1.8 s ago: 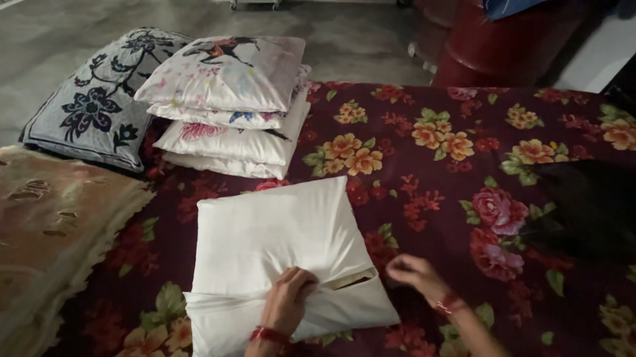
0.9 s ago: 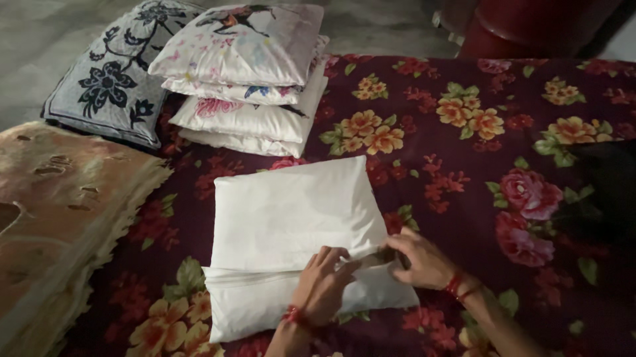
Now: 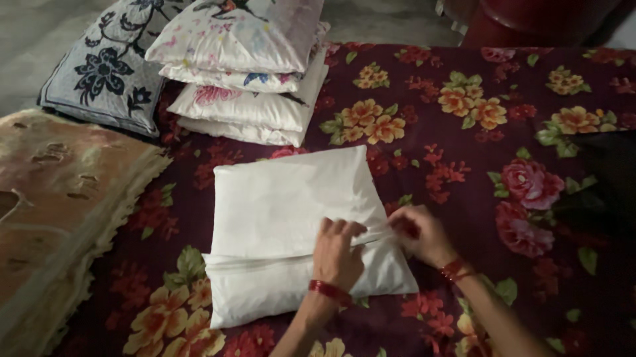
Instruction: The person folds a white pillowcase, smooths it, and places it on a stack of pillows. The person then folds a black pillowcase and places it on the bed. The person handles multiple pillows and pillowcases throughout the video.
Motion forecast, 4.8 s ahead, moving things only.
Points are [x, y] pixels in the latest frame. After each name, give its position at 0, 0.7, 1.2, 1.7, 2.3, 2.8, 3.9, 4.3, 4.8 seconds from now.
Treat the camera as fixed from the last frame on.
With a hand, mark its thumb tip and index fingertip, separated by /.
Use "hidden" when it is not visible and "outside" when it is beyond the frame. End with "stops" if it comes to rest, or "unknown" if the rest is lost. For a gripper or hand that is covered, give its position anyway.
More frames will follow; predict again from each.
left hand: [359, 245]/[364, 232] [345, 244]/[352, 239] [376, 235]/[379, 230] [359, 273]/[366, 251] [323, 262]/[331, 244] [323, 257]/[329, 247] [386, 243]/[388, 239] [374, 243]/[382, 239] [376, 233]/[376, 232]
right hand: [388, 237]/[390, 223] [413, 241]/[407, 229] [394, 238]/[397, 229] [403, 228]/[397, 220] [338, 261]/[354, 258] [403, 238]/[405, 237] [395, 246]/[397, 241] [391, 240]/[396, 236] [387, 249]/[399, 241]

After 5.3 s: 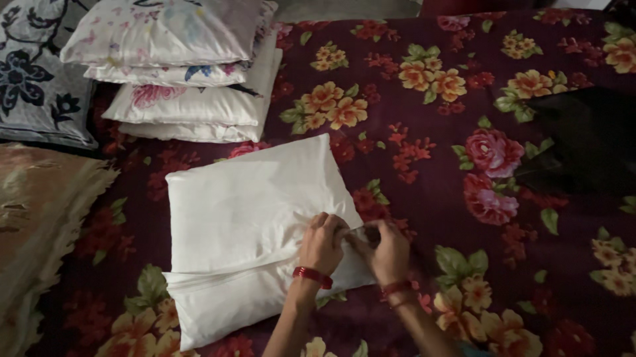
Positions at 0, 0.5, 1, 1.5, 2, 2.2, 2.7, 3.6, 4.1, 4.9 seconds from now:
left hand: [341, 228]/[343, 227] [339, 232]/[346, 233] [354, 243]/[357, 234] [349, 239]/[348, 228] [320, 239]/[331, 225] [294, 246]/[315, 226] [311, 248]/[307, 243] [298, 255]/[297, 251] [302, 260]/[303, 256] [290, 284]/[298, 272]
right hand: [352, 234]/[367, 227] [377, 227]/[378, 220] [364, 235]/[366, 225] [364, 233]/[367, 229] [336, 241]/[344, 239] [315, 261]/[321, 254] [323, 253]/[329, 251] [362, 240]/[370, 243] [357, 243]/[365, 243] [369, 259]/[349, 247]

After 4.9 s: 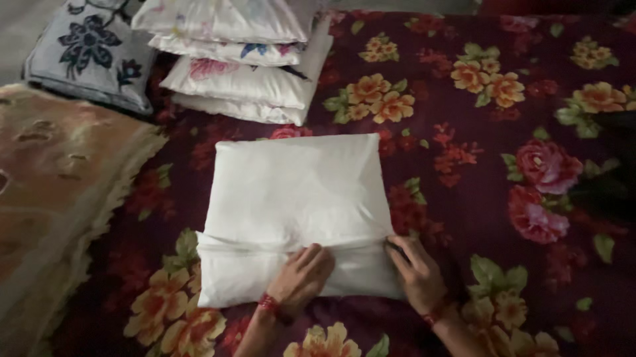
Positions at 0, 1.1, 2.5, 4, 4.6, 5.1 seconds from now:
white cushion with fairy-print zippered cover: [298, 216] [307, 217] [291, 223] [299, 217] [293, 195] [291, 202]
left hand: [321, 267]/[331, 256] [390, 239]/[388, 241] [254, 258]/[261, 248] [232, 262]/[233, 261] [272, 210]/[253, 176] [283, 147]/[264, 114]
right hand: [403, 256]/[386, 241] [412, 243]/[409, 236] [319, 241]/[302, 220] [301, 259]/[285, 246] [352, 179]/[347, 151] [312, 114]/[320, 83]

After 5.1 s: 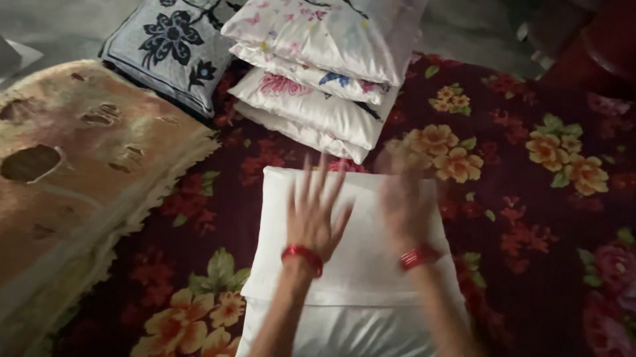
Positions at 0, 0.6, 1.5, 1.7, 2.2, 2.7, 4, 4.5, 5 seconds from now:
white cushion with fairy-print zippered cover: [350, 266] [354, 268] [346, 292] [340, 263] [339, 263] [342, 281] [293, 244] [288, 253] [279, 252]
left hand: [352, 205]/[340, 168] [278, 207]/[264, 233] [302, 178]/[300, 174] [352, 244]/[337, 210] [350, 226]/[336, 196] [278, 241]/[260, 217] [282, 338]/[285, 316] outside/[303, 342] [315, 335]/[321, 318]
right hand: [387, 177]/[401, 149] [435, 226]/[437, 237] [417, 178]/[419, 157] [350, 232]/[359, 202] [352, 225]/[356, 198] [399, 223]/[400, 207] [439, 304]/[426, 292] outside/[331, 344] [329, 331]/[325, 320]

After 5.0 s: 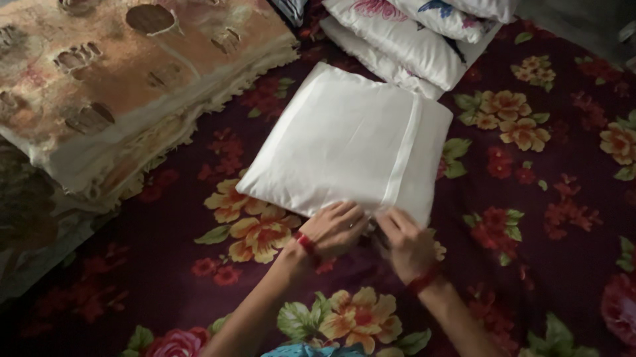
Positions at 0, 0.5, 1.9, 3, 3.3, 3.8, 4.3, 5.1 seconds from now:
left hand: [357, 228]/[366, 216] [353, 229]/[347, 236] [355, 226]/[357, 228] [361, 234]/[360, 239] stops
right hand: [374, 225]/[375, 214] [367, 229]/[374, 218] [371, 219]/[374, 210] [370, 232]/[369, 224] [364, 232]/[362, 222] [371, 226]/[371, 217] [394, 256]/[374, 241] [385, 241]/[382, 234]

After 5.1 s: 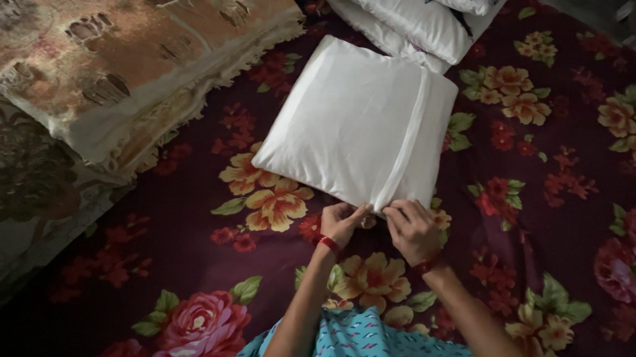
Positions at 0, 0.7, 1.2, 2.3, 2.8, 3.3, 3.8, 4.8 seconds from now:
white cushion with fairy-print zippered cover: [360, 122] [359, 120] [359, 122] [359, 121] [361, 122] [359, 122] [359, 122] [372, 147]
left hand: [367, 205]/[366, 214] [367, 205]/[366, 213] [370, 207]/[367, 213] [363, 203]/[367, 207] [372, 207]/[368, 212] [369, 205]/[367, 207] [372, 201]/[368, 206] [399, 232]/[395, 233]
right hand: [389, 214]/[387, 207] [379, 210]/[381, 208] [380, 215]/[382, 212] [382, 211]/[385, 211] [383, 214]/[383, 213] [378, 210]/[380, 208] [377, 214]/[378, 209] [427, 242]/[429, 244]

